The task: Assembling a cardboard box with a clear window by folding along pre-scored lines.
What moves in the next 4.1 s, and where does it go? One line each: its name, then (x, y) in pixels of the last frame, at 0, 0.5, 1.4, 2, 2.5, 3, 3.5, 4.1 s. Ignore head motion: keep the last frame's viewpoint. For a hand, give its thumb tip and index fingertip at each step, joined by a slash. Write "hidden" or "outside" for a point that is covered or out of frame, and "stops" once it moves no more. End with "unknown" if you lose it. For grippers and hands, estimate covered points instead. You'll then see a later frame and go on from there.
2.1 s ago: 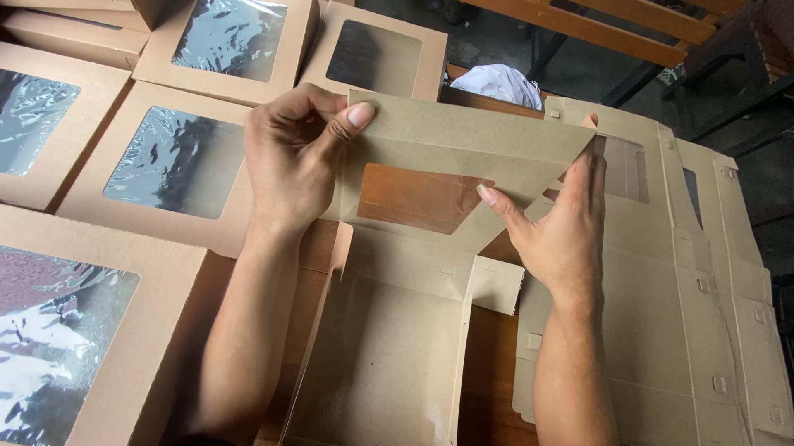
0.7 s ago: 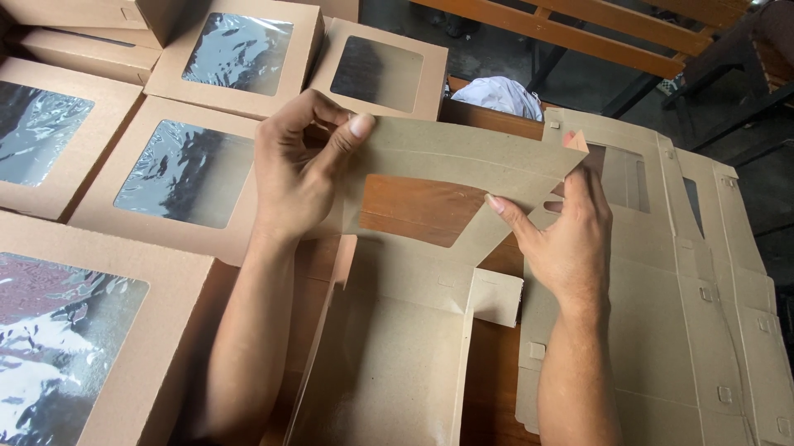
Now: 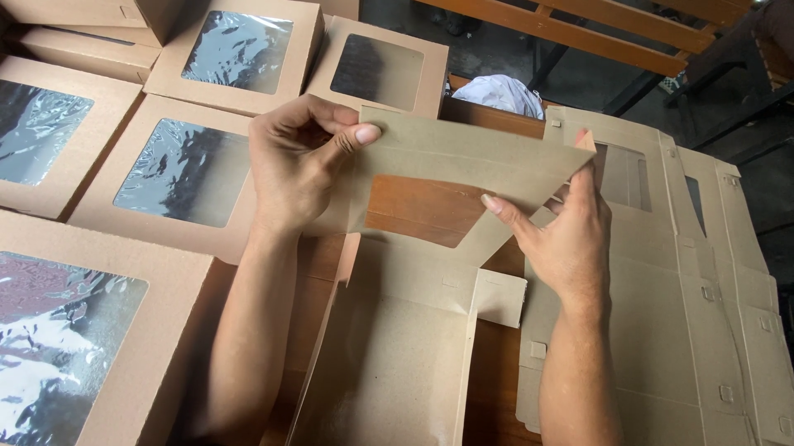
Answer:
unfolded cardboard box with clear window: (416, 270) (448, 275) (446, 283) (437, 289) (426, 287) (416, 295) (409, 301) (411, 304)
left hand: (376, 129)/(358, 122) (358, 103)/(354, 109) (440, 165)/(430, 161) (415, 137)/(376, 178) (395, 123)/(370, 168) (380, 115)/(376, 117) (358, 116)/(336, 170) (354, 107)/(324, 168)
right hand: (489, 202)/(579, 131) (561, 178)/(571, 159) (596, 168)/(625, 147) (571, 170)/(601, 149) (557, 174)/(591, 154) (540, 180)/(571, 168) (528, 189)/(561, 176) (536, 187)/(563, 172)

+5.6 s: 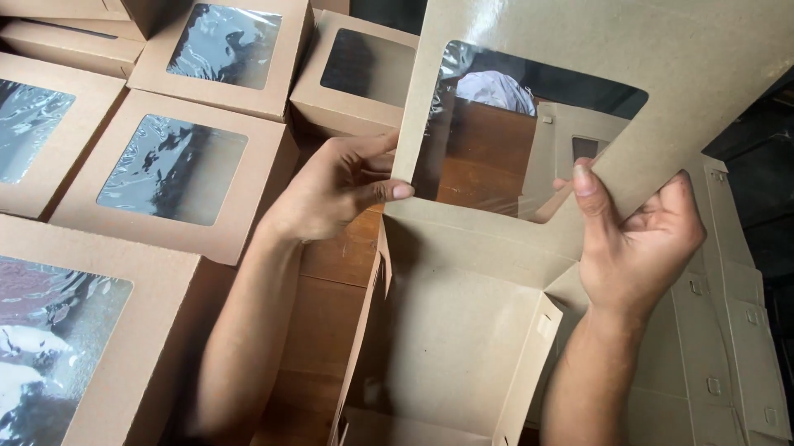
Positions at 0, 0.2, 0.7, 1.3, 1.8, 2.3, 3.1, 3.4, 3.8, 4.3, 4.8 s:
unfolded cardboard box with clear window: (478, 245) (474, 242) (492, 242) (486, 238) (478, 236) (450, 242) (405, 190) (415, 197) (413, 217) (410, 217) (443, 202)
left hand: (416, 192)/(437, 159) (417, 168)/(409, 179) (422, 193)/(436, 183) (418, 168)/(393, 192) (413, 149)/(417, 162) (390, 125)/(361, 166) (279, 78)/(295, 119) (279, 77)/(292, 120) (268, 69)/(279, 122) (282, 68)/(303, 115) (360, 126)/(379, 91)
right hand: (578, 168)/(608, 176) (582, 169)/(609, 162) (631, 162)/(659, 164) (607, 162)/(638, 166) (583, 166)/(612, 167) (551, 173)/(578, 177) (486, 209)/(528, 155) (476, 235)/(486, 174) (597, 247)/(517, 209) (496, 211)/(533, 267) (550, 196)/(566, 253)

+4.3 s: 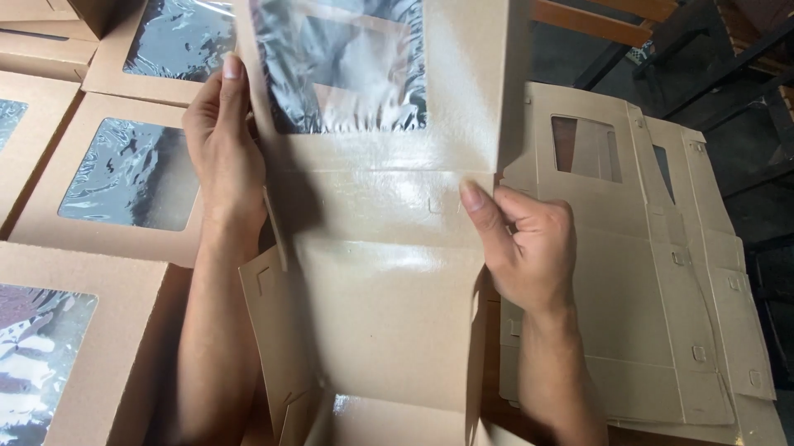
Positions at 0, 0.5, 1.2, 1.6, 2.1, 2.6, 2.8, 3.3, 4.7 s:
unfolded cardboard box with clear window: (378, 208) (412, 190) (400, 183) (394, 177) (394, 171) (391, 158) (391, 158) (405, 166) (406, 174)
left hand: (229, 58)/(258, 108) (319, 116)/(339, 79) (306, 114)/(318, 70) (294, 112)/(301, 61) (291, 120)/(302, 61) (278, 122)/(301, 66) (276, 123)/(299, 71) (293, 133)/(315, 66) (264, 126)/(306, 65)
right hand: (467, 196)/(508, 251) (520, 177)/(540, 234) (479, 200)/(528, 243) (489, 182)/(529, 236) (473, 180)/(535, 227) (480, 187)/(498, 173) (480, 186)/(496, 170) (501, 170)/(534, 223) (478, 195)/(490, 167)

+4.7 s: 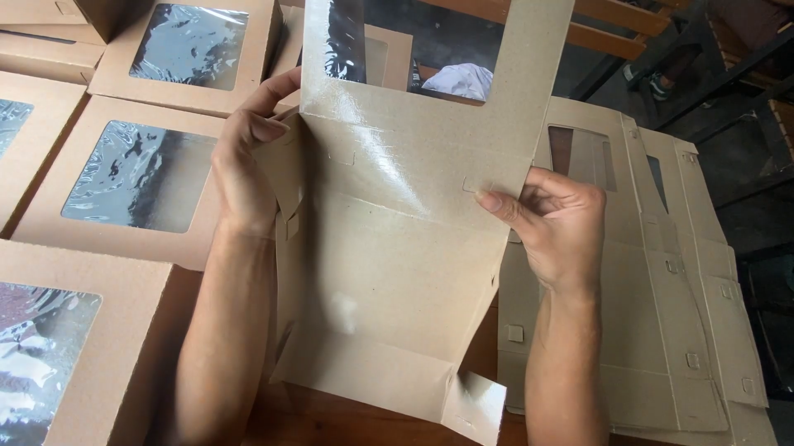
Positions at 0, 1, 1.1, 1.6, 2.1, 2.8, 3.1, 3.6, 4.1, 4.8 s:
unfolded cardboard box with clear window: (409, 180) (508, 164) (506, 163) (499, 163) (478, 178) (434, 174) (435, 174) (435, 165) (459, 207) (451, 218)
left hand: (272, 130)/(314, 72) (346, 129)/(349, 85) (346, 128)/(338, 81) (348, 123)/(348, 88) (382, 153)/(408, 149) (345, 118)/(338, 171) (342, 120)/(324, 166) (345, 112)/(345, 150) (361, 171)/(321, 207) (347, 155)/(330, 62)
right hand: (479, 200)/(490, 173) (626, 153)/(616, 191) (628, 156)/(618, 193) (633, 173)/(622, 193) (612, 168)/(597, 169) (504, 193)/(522, 150) (495, 197)/(525, 145) (491, 199)/(533, 138) (620, 171)/(619, 130) (593, 196)/(611, 126)

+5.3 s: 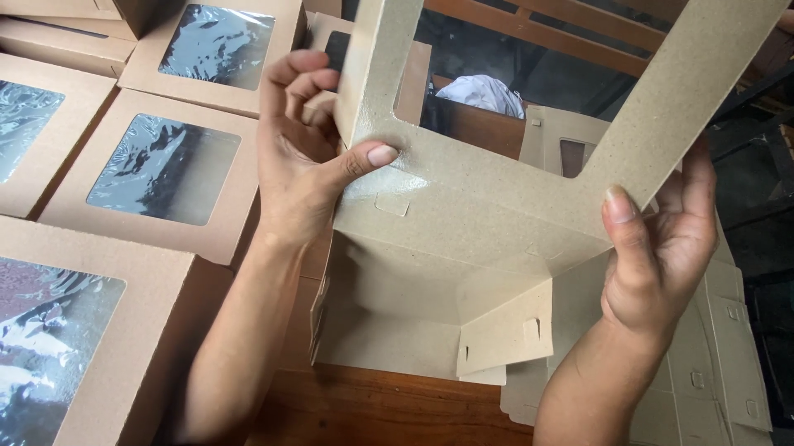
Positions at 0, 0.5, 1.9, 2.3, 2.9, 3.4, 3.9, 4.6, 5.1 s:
unfolded cardboard box with clear window: (478, 221) (475, 214) (487, 199) (499, 201) (510, 196) (516, 196) (510, 199) (489, 192) (484, 196)
left hand: (387, 157)/(318, 62) (372, 132)/(382, 107) (368, 114)/(352, 166) (392, 137)/(391, 166) (401, 151)/(399, 139) (411, 179)/(408, 174) (405, 143)/(419, 148) (381, 118)/(348, 172) (373, 113)/(334, 168)
right hand: (616, 195)/(683, 122) (614, 191)/(707, 128) (626, 177)/(765, 140) (663, 172)/(792, 158) (682, 174)/(783, 163) (697, 178)/outside (680, 174)/(776, 164) (643, 169)/(698, 140) (637, 173)/(697, 141)

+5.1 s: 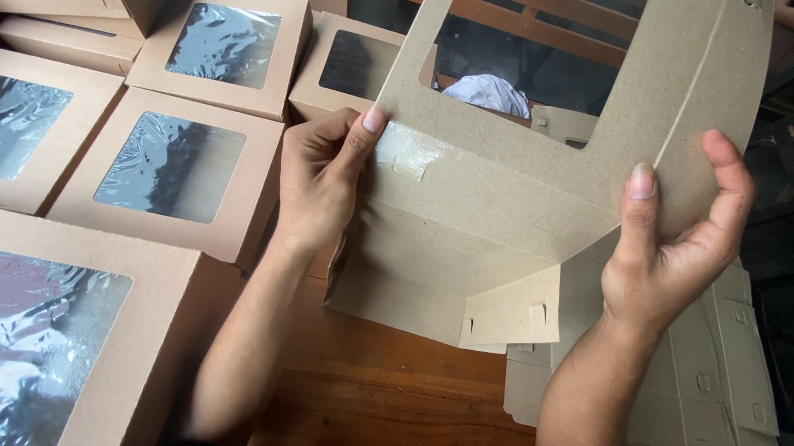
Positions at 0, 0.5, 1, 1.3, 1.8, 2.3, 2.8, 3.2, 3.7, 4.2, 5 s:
unfolded cardboard box with clear window: (490, 196) (499, 192) (501, 183) (499, 186) (512, 191) (580, 184) (610, 180) (622, 196) (616, 197) (594, 177) (564, 169)
left hand: (379, 112)/(340, 167) (402, 158)/(393, 166) (399, 150)/(381, 127) (397, 146)/(372, 137) (402, 153)/(378, 145) (375, 108)/(388, 123) (468, 193)/(425, 112) (485, 236)/(418, 104) (469, 229)/(463, 206) (452, 189)/(376, 214) (409, 140)/(388, 184)
right hand: (645, 174)/(707, 142) (663, 170)/(728, 144) (632, 202)/(736, 134) (592, 201)/(716, 130) (640, 200)/(742, 131) (679, 208)/outside (723, 252)/outside (738, 292)/(752, 284) (734, 265)/outside (712, 214)/outside (660, 203)/outside

